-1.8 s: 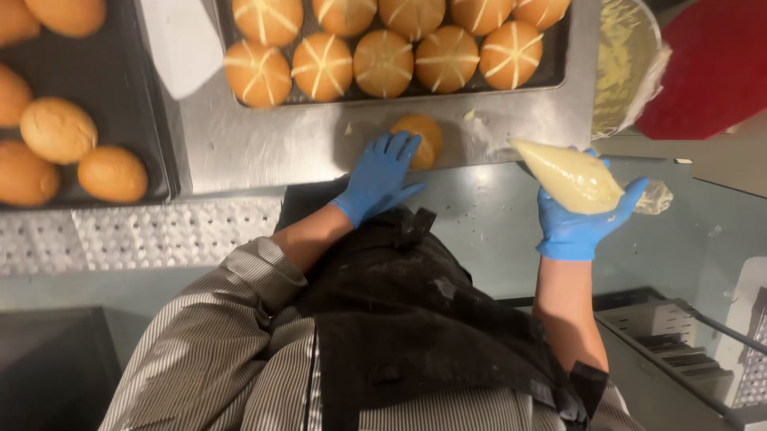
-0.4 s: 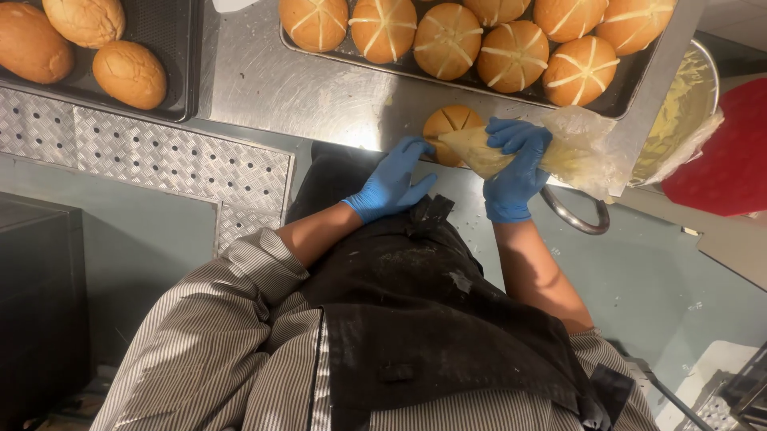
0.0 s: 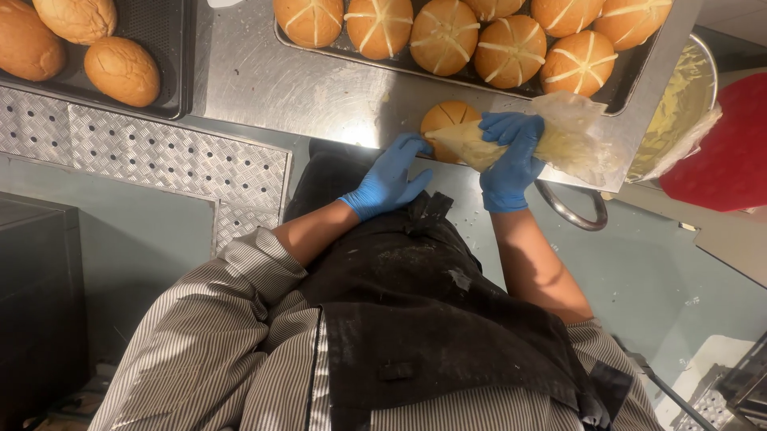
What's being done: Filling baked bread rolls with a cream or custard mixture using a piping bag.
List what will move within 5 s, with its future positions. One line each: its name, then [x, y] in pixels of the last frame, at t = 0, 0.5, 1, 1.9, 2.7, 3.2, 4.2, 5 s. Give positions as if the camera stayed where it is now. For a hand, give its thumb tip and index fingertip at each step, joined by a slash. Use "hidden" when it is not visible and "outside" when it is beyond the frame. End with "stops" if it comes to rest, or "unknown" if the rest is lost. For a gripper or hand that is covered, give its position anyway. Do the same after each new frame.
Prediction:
piping bag of cream: [503, 144] [521, 146] [510, 139] [512, 144] [513, 141] [515, 147] [524, 159] [514, 144]
left hand: [427, 174]/[427, 149] [424, 148]/[444, 121] [414, 158]/[428, 128] [415, 166]/[435, 142] [416, 144]/[440, 115] [419, 160]/[439, 127] [423, 151]/[443, 129] [416, 154]/[429, 123]
right hand: [536, 121]/[512, 139] [553, 129]/[529, 146] [546, 116]/[522, 135] [544, 124]/[520, 143] [542, 118]/[521, 136] [534, 128]/[514, 145] [543, 146]/[518, 159] [553, 119]/[528, 136]

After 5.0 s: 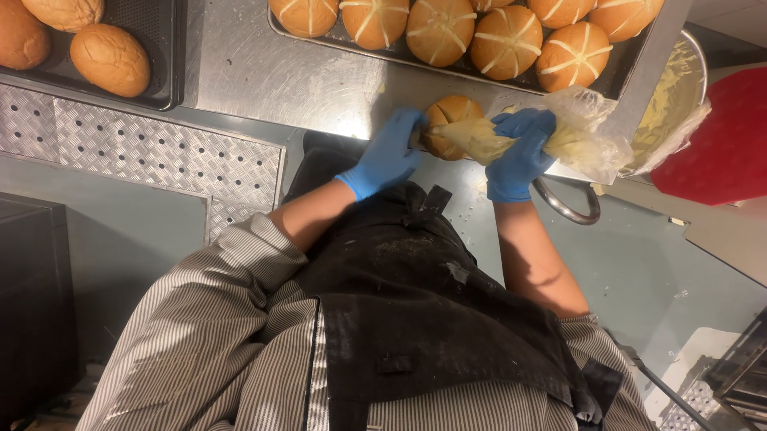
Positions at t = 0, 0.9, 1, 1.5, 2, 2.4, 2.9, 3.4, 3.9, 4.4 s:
piping bag of cream: [509, 139] [505, 138] [512, 141] [593, 165] [588, 187] [590, 209] [583, 213] [584, 201] [590, 183] [586, 217]
round scored bread roll: [453, 126] [451, 129] [453, 127] [457, 127] [461, 116] outside outside outside outside hidden
left hand: [411, 150]/[424, 119] [418, 153]/[425, 126] [420, 158]/[426, 133] [446, 151]/[444, 137] [439, 106]/[448, 86] outside outside outside outside outside
right hand: [548, 114]/[523, 131] [538, 124]/[512, 138] [542, 127]/[515, 139] [689, 161]/[641, 162] [655, 197]/[618, 176] [656, 230]/[620, 205] [655, 236]/[618, 209] [656, 218]/[612, 196] [662, 200]/[620, 179] [658, 232]/[617, 209]

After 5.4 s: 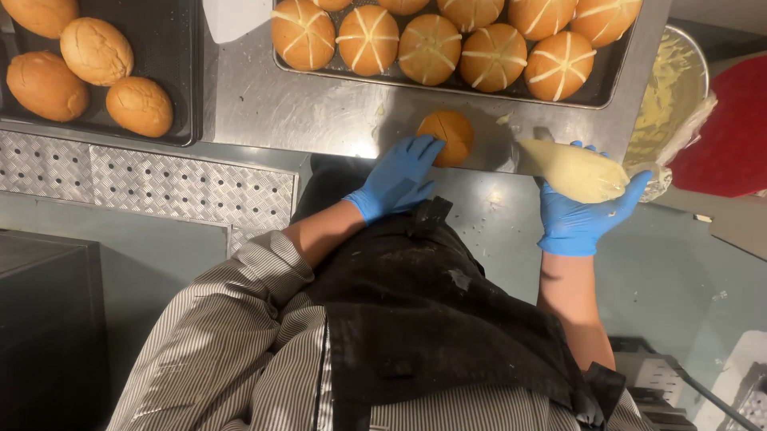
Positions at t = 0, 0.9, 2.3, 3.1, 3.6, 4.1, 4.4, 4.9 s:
piping bag of cream: [578, 171] [501, 145] [498, 148] [496, 145] [509, 151] [504, 142] [499, 140] [539, 130]
left hand: [433, 185]/[440, 145] [432, 186]/[432, 144] [413, 160]/[429, 134] [428, 172]/[429, 141] [424, 153]/[448, 130] [420, 171]/[438, 142] [419, 173]/[426, 142] [417, 147]/[450, 125]
right hand: [653, 176]/[600, 156] [524, 124]/[510, 128] [516, 129]/[499, 146] [516, 125]/[500, 138] [536, 125]/[513, 140] [541, 118]/[515, 132] [535, 111]/[510, 129] [612, 103]/[577, 116]

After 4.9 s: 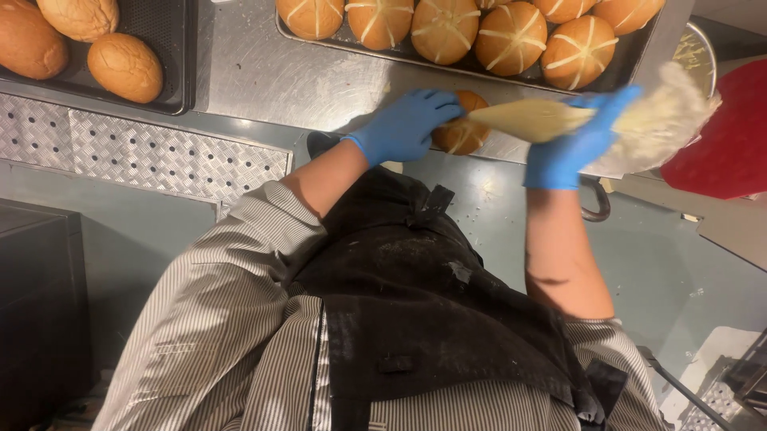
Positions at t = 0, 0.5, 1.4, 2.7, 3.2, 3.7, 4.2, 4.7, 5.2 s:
piping bag of cream: [551, 121] [561, 134] [483, 124] [490, 119] [528, 123] [573, 138] [496, 130] [492, 128] [621, 165]
round scored bread roll: [459, 122] [441, 126] [442, 121] [446, 117] [447, 121] [446, 128] [447, 124] stops
left hand: [423, 134]/[459, 112] [406, 156]/[420, 130] [402, 158]/[411, 125] [408, 152]/[422, 106] [409, 126]/[436, 94] [408, 141]/[434, 116] [413, 150]/[432, 112] [405, 153]/[409, 132] [433, 159]/[436, 147]
right hand: [630, 95]/[592, 108] [638, 118]/[609, 127] [512, 89]/[491, 115] [520, 87]/[498, 113] [596, 86]/[558, 108] [644, 131]/[614, 123] [532, 105]/[510, 123] [526, 95]/[508, 115] [707, 163]/[671, 164]

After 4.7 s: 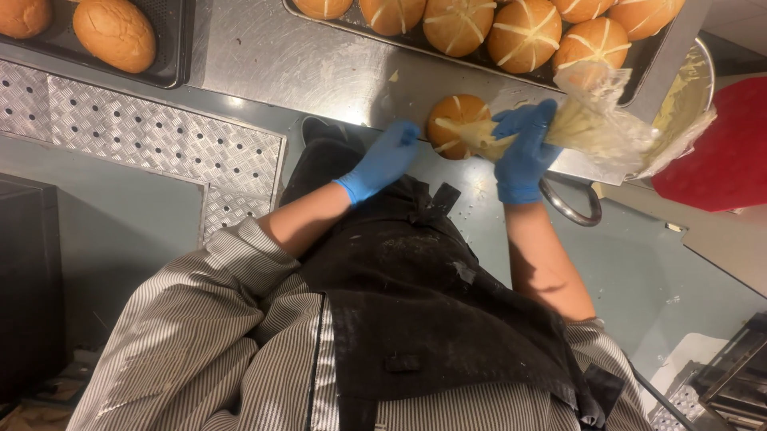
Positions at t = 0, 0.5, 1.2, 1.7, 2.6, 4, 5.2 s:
piping bag of cream: [509, 134] [632, 182] [607, 212] [595, 233] [600, 203] [617, 172] [547, 113]
round scored bread roll: [459, 126] [459, 126] [456, 78] outside outside hidden hidden
round scored bread roll: hidden hidden hidden outside outside [501, 93] [501, 95]
left hand: [415, 151]/[420, 130] [442, 160]/[446, 147] [433, 78]/[447, 60] outside outside [473, 140]/[490, 97] [469, 143]/[467, 109]
right hand: [548, 104]/[527, 122] [719, 187]/[683, 185] [671, 226]/[641, 198] [655, 256]/[627, 231] [666, 222]/[637, 198] [685, 180]/[649, 162] [590, 90]/[559, 109]

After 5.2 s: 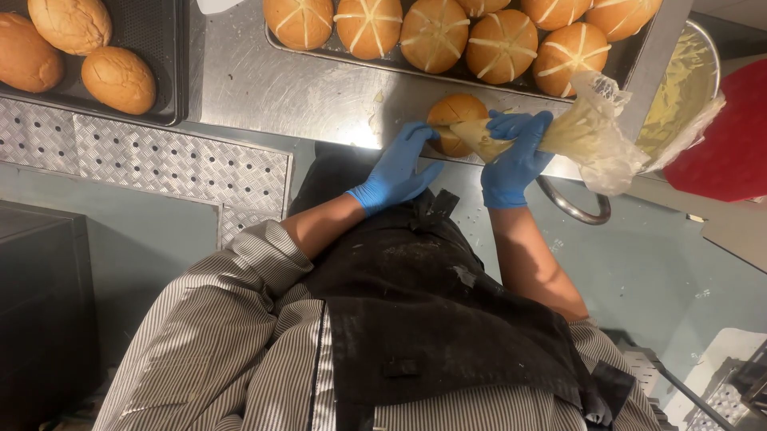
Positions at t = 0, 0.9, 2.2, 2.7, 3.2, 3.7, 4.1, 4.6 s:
piping bag of cream: [506, 136] [521, 137] [527, 139] [503, 134] [511, 131] [535, 144] [488, 130] [538, 134]
left hand: [438, 167]/[434, 134] [432, 142]/[454, 119] [423, 154]/[447, 124] [424, 156]/[434, 113] [420, 136]/[441, 102] [421, 159]/[430, 122] [421, 166]/[422, 129] [416, 141]/[444, 112]
right hand: [542, 114]/[517, 133] [558, 111]/[528, 129] [577, 112]/[545, 134] [531, 107]/[511, 126] [557, 100]/[534, 118] [597, 119]/[557, 142] [519, 99]/[503, 116] [623, 103]/[586, 120]

